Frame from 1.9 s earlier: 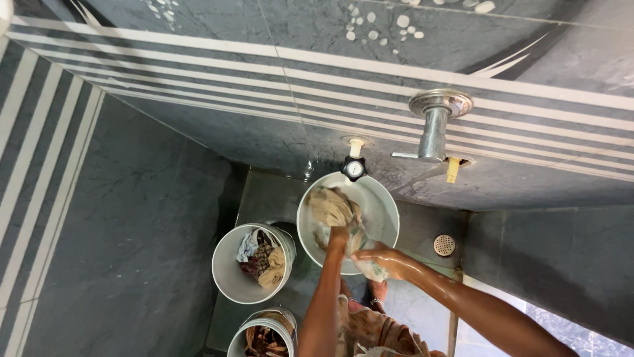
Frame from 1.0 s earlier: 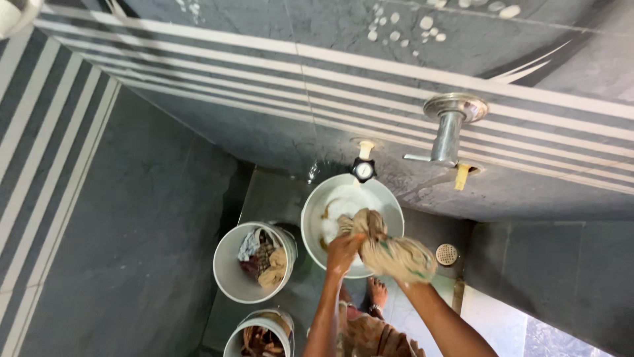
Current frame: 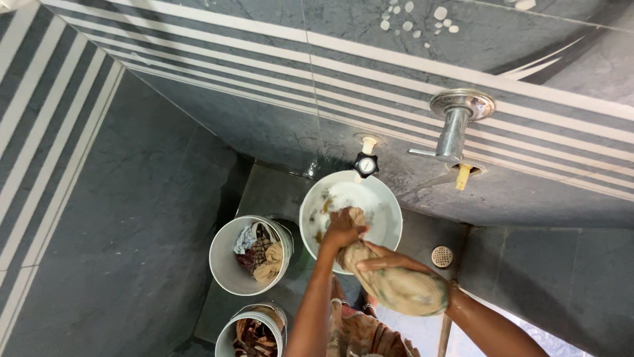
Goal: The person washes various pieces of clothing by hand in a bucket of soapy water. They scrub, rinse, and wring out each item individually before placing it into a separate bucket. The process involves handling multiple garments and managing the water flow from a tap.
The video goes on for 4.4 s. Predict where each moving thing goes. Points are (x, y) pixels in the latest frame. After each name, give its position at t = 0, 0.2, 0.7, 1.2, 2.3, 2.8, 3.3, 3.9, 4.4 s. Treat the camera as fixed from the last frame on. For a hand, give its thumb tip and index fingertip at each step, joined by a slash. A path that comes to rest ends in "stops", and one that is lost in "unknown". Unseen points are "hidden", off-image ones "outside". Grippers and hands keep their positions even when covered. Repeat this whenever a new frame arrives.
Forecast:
beige cloth with green stripes: (384, 276) (399, 279) (402, 279) (372, 279) (247, 253) stops
mustard yellow cloth: hidden hidden hidden hidden hidden hidden hidden (363, 248) (349, 224)
left hand: (363, 224)/(346, 206) (348, 205)/(348, 198) (335, 227)/(347, 220) (342, 211)/(339, 220) (255, 265)/(251, 252) (322, 237)/(326, 228) (349, 240)/(343, 237) (332, 228)/(357, 221) (353, 239)/(345, 225)
right hand: (390, 287)/(371, 259) (409, 267)/(367, 268) (400, 253)/(358, 256) (344, 267)/(349, 239) (247, 252)/(248, 257) (330, 224)/(325, 215) (345, 243)/(341, 231) (371, 265)/(372, 251) (385, 254)/(381, 225)

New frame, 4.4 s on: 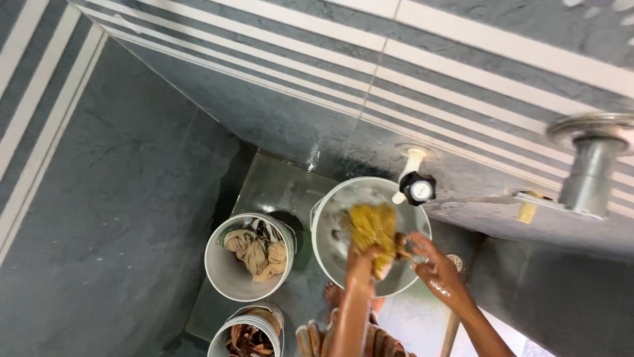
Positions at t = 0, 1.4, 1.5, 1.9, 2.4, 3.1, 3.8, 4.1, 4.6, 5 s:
mustard yellow cloth: (374, 232) (385, 267) (388, 268) (365, 236) (378, 252) (421, 299) (426, 295) (427, 300) (416, 295) (389, 271)
left hand: (379, 249)/(368, 232) (378, 252)/(398, 241) (378, 249)/(398, 238) (374, 231)/(373, 231) (377, 233)/(353, 223) (341, 216)/(372, 218) (378, 250)/(363, 213) (372, 267)/(390, 218) (391, 233)/(393, 234) (377, 223)/(377, 225)
right hand: (414, 266)/(410, 234) (431, 290)/(376, 271) (432, 290)/(383, 282) (376, 282)/(373, 271) (397, 250)/(382, 254) (443, 286)/(404, 285) (428, 260)/(395, 267) (431, 262)/(382, 283) (383, 270)/(378, 265) (371, 267)/(369, 256)

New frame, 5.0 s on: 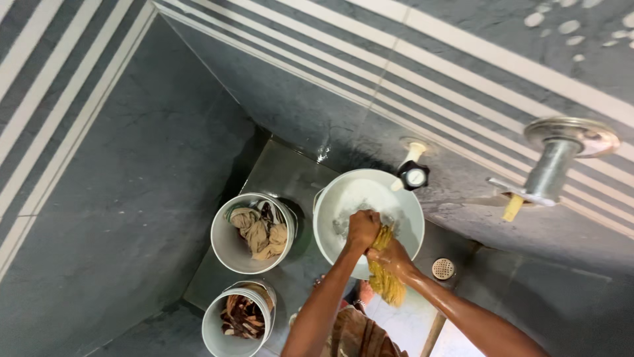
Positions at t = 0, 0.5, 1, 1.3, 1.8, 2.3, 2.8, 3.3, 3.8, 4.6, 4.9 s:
mustard yellow cloth: (384, 260) (317, 226) (259, 233) stops
large white bucket with blue label: (369, 223) (369, 223) (369, 223) (369, 223) (369, 223) (369, 223) (369, 223) (363, 222) (363, 219) (357, 220) (356, 220)
left hand: (378, 213)/(377, 216) (298, 232)/(293, 223) (235, 251)/(244, 247) (279, 239)/(285, 232) (360, 227)/(356, 218) (363, 229)/(355, 224) (382, 253)/(370, 243) (366, 283)/(367, 278) (367, 277)/(367, 273) (366, 257)/(366, 255) (369, 266)/(368, 263)
right hand: (368, 252)/(368, 243) (299, 237)/(303, 222) (271, 248)/(270, 233) (299, 243)/(294, 230) (354, 228)/(355, 209) (345, 237)/(340, 224) (391, 253)/(378, 240) (396, 272)/(392, 269) (387, 261)/(387, 261) (393, 247)/(395, 247) (390, 252)/(392, 252)

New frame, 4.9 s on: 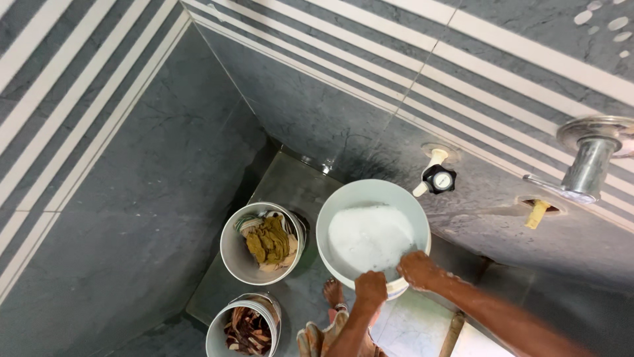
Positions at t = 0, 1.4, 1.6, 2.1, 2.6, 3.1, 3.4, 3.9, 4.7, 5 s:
large white bucket with blue label: (373, 238) (347, 246) (344, 242) (347, 237) (350, 234) (349, 231) (353, 229) (365, 245) (369, 261) (384, 271)
left hand: (383, 287)/(381, 284) (328, 242)/(328, 233) (324, 236)/(324, 228) (324, 223)/(322, 220) (326, 210)/(328, 215) (323, 208)/(324, 214) (324, 208)/(323, 213) (319, 213)/(322, 219) (310, 222)/(316, 223) (336, 239)/(338, 242)
right hand: (405, 274)/(407, 273) (346, 225)/(343, 225) (341, 220)/(339, 222) (339, 215)/(337, 211) (333, 210)/(334, 202) (331, 207)/(335, 197) (330, 205)/(339, 196) (329, 209)/(341, 200) (322, 219)/(336, 210) (344, 243)/(366, 232)

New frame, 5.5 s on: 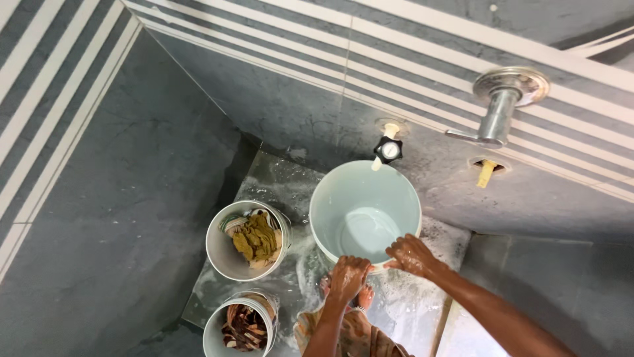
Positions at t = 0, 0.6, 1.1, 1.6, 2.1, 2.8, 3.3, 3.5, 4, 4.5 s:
large white bucket with blue label: (366, 218) (373, 215) (379, 218) stops
black tap knob with white cap: (389, 150) (389, 150) (400, 148) (393, 151) (395, 150) (393, 156) (403, 146) (396, 149) (389, 150) (397, 147)
left hand: (367, 267)/(366, 268) (358, 259)/(357, 258) (402, 132)/(402, 127) (381, 163)/(377, 144) (380, 162)/(380, 144) (364, 186)/(367, 175) (382, 179)/(376, 160) (386, 173)/(378, 158) (380, 167)/(373, 152) (383, 163)/(374, 149)
right hand: (384, 268)/(387, 252) (371, 260)/(374, 252) (387, 156)/(398, 152) (394, 164)/(386, 134) (395, 167)/(396, 129) (385, 181)/(396, 158) (415, 168)/(405, 126) (392, 168)/(374, 133) (385, 173)/(371, 140) (386, 167)/(375, 139)

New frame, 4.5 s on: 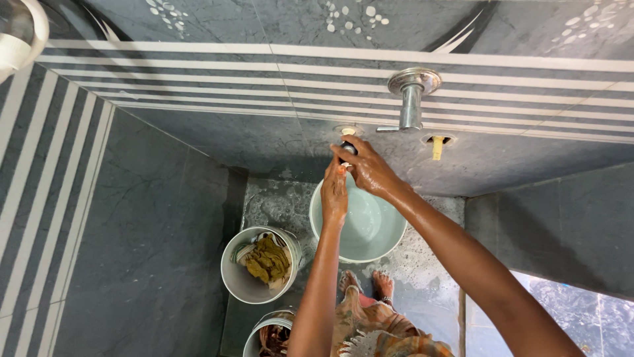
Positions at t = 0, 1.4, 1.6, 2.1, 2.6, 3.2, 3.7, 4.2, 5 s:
large white bucket with blue label: (358, 214) (358, 214) (358, 214) (356, 220) (357, 243) (371, 261) (346, 258) (338, 244) (307, 300)
left hand: (342, 167)/(335, 154) (333, 157)/(337, 151) (330, 162)/(334, 154) (337, 246)/(309, 247) (337, 257)/(321, 238) (318, 293)/(306, 254) (315, 281)/(297, 251) (319, 245)/(294, 244) (341, 223)/(319, 227)
right hand: (349, 168)/(331, 147) (339, 168)/(354, 146) (341, 166)/(357, 144) (374, 271)/(373, 267) (353, 266)/(346, 265) (308, 243)/(303, 250) (337, 237)/(334, 237) (358, 286)/(367, 285) (367, 244)/(363, 253)

